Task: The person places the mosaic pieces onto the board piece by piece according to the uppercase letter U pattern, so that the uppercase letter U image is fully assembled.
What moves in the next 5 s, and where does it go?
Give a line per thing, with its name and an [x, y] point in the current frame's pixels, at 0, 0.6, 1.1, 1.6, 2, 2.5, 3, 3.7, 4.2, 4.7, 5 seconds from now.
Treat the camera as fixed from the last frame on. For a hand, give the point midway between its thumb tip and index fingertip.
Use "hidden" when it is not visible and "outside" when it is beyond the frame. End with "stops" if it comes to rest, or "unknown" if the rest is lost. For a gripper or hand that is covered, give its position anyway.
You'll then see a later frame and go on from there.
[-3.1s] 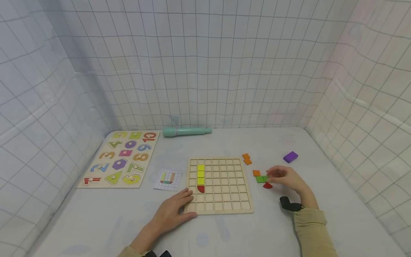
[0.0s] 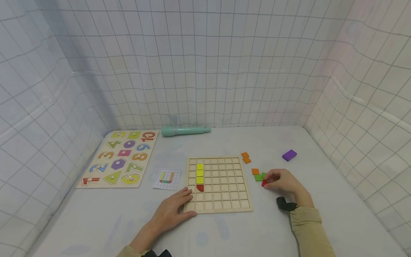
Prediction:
red quarter-circle mosaic piece: [264, 183] [258, 177] [237, 176] [223, 184] stops
right hand: [258, 184] [251, 178] [229, 177] [215, 185] [217, 187] [217, 186] [232, 169] [253, 168] [256, 171] [258, 173] [258, 174]

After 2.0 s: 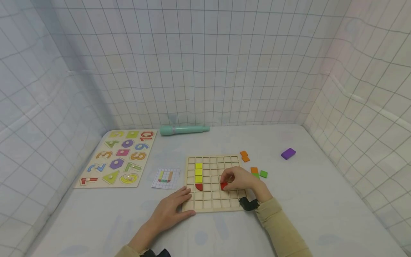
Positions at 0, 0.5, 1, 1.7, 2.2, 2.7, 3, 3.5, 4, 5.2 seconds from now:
green square mosaic piece: [263, 174] [263, 174] [263, 174] [263, 174] [263, 174] [264, 173] [264, 173] [263, 172] [261, 168] [211, 178]
right hand: [216, 186] [216, 185] [231, 168] [252, 167] [255, 170] [256, 172] [256, 173] [256, 173] [252, 168] [203, 177]

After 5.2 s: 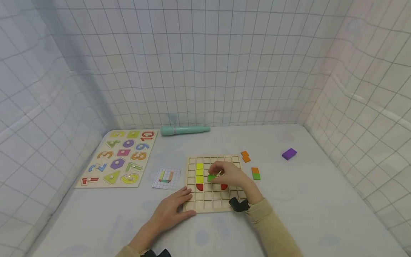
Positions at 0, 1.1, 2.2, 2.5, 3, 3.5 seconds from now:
green square mosaic piece: [211, 178] [207, 186] stops
right hand: [203, 177] [200, 184] [238, 163] [244, 165] [248, 170] [247, 172]

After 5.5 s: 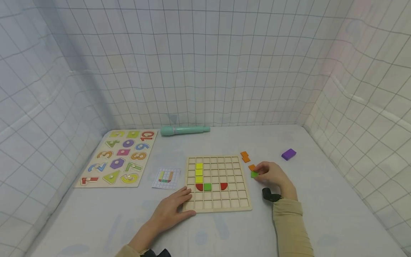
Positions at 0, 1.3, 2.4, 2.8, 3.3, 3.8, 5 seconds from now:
green square mosaic piece: [254, 174] [222, 173] [215, 186] stops
right hand: [249, 174] [216, 172] [209, 184] [211, 181] [233, 159] [246, 153] [245, 163]

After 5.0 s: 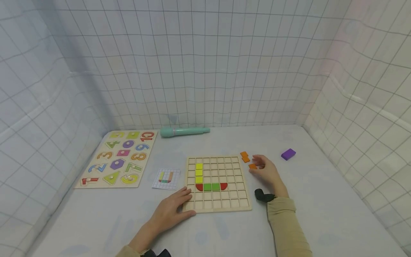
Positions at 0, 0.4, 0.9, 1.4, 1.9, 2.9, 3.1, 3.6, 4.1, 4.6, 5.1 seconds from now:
orange square mosaic piece: [253, 166] [253, 166] [252, 166] [249, 164] [238, 164] [223, 175] [222, 176] stops
right hand: [245, 163] [245, 164] [245, 166] [242, 163] [230, 163] [213, 176] [212, 177] [213, 177] [213, 177] [221, 163] [237, 152]

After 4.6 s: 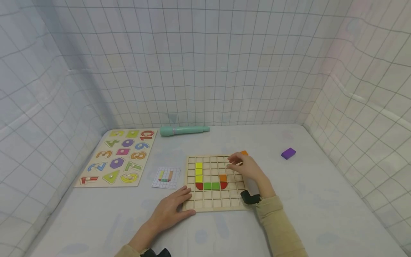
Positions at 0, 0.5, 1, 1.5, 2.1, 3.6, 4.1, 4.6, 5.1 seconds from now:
orange square mosaic piece: [246, 158] [246, 158] [246, 158] [246, 157] [246, 158] [242, 161] [231, 160] [222, 166] [222, 169]
right hand: [221, 162] [238, 151] [241, 152] [239, 155] [239, 157] [236, 160] [225, 159] [217, 165] [216, 167]

